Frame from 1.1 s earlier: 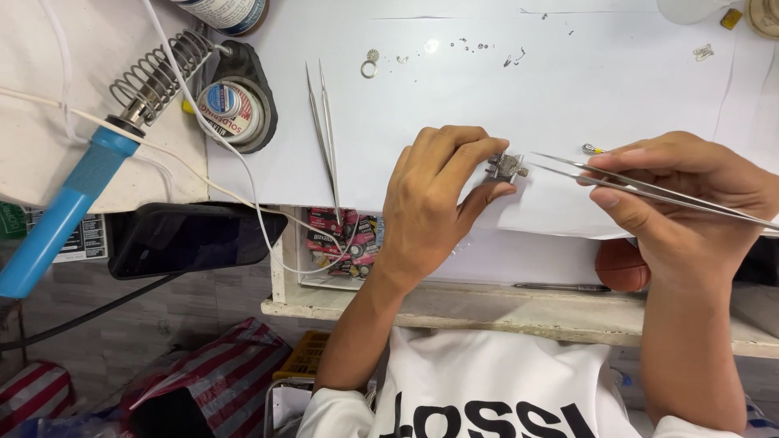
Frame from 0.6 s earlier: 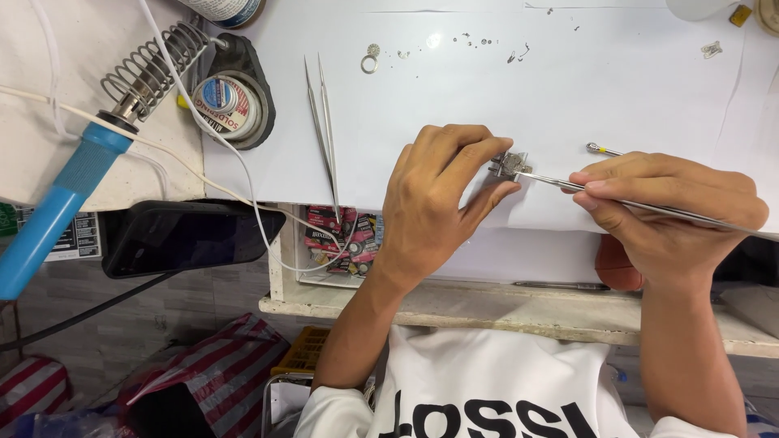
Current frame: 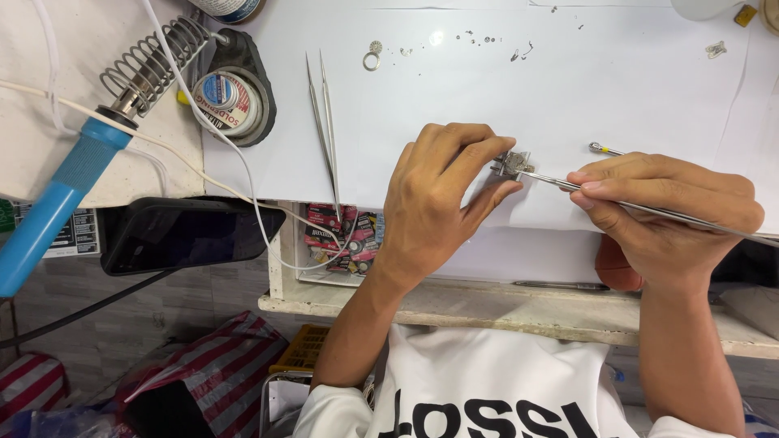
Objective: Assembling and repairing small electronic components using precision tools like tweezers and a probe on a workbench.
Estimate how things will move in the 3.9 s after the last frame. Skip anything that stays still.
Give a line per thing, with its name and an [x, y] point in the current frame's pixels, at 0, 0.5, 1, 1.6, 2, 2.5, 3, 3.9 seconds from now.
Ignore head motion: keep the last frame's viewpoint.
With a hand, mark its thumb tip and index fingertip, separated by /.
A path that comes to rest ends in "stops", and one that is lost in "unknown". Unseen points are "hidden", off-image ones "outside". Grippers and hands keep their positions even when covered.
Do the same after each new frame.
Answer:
steel tweezers: [654, 211] [655, 211] [709, 144] [653, 51] [553, 51] [530, 49] [528, 54] [626, 235]
metal holder with watch movement: [514, 165] [513, 165] [513, 169] [506, 167] [501, 169] [498, 169] [497, 169] [505, 164]
left hand: [520, 171]/[506, 144] [519, 172]/[506, 144] [508, 180]/[506, 151] [525, 194]/[496, 156] [515, 179]/[496, 156] [513, 181]/[495, 150] [512, 182]/[495, 149] [502, 173]/[498, 151]
right hand: [575, 190]/[590, 186] [578, 190]/[593, 188] [681, 147]/[711, 128] [569, 64]/[589, 34] [483, 68]/[487, 51] [468, 71]/[472, 53] [465, 72]/[468, 55] [583, 201]/[595, 206]

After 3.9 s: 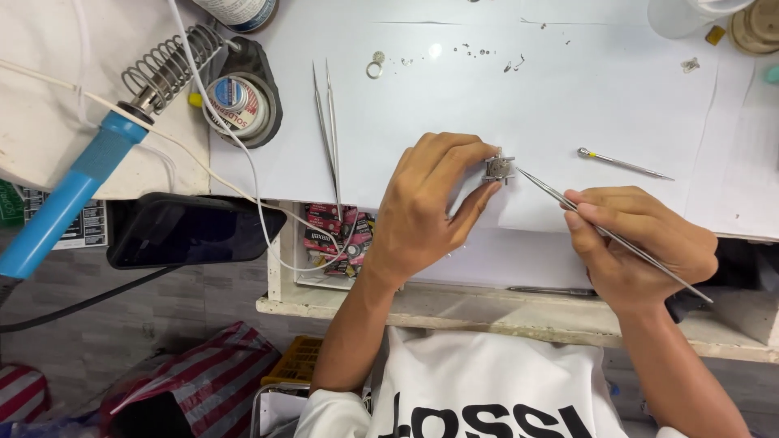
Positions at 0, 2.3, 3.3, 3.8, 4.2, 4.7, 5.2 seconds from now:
steel tweezers: [612, 235] [703, 121] [659, 124] stops
precision screwdriver with yellow band: [624, 165] [624, 165] [721, 129] [554, 162] stops
left hand: [497, 177]/[493, 155] [500, 173]/[500, 169] stops
right hand: [572, 205]/[584, 210] [715, 126]/[716, 99] [748, 122]/[727, 110] [535, 171]/[595, 158] [535, 165]/[604, 166] [532, 168]/[597, 162] [528, 169]/[589, 160]

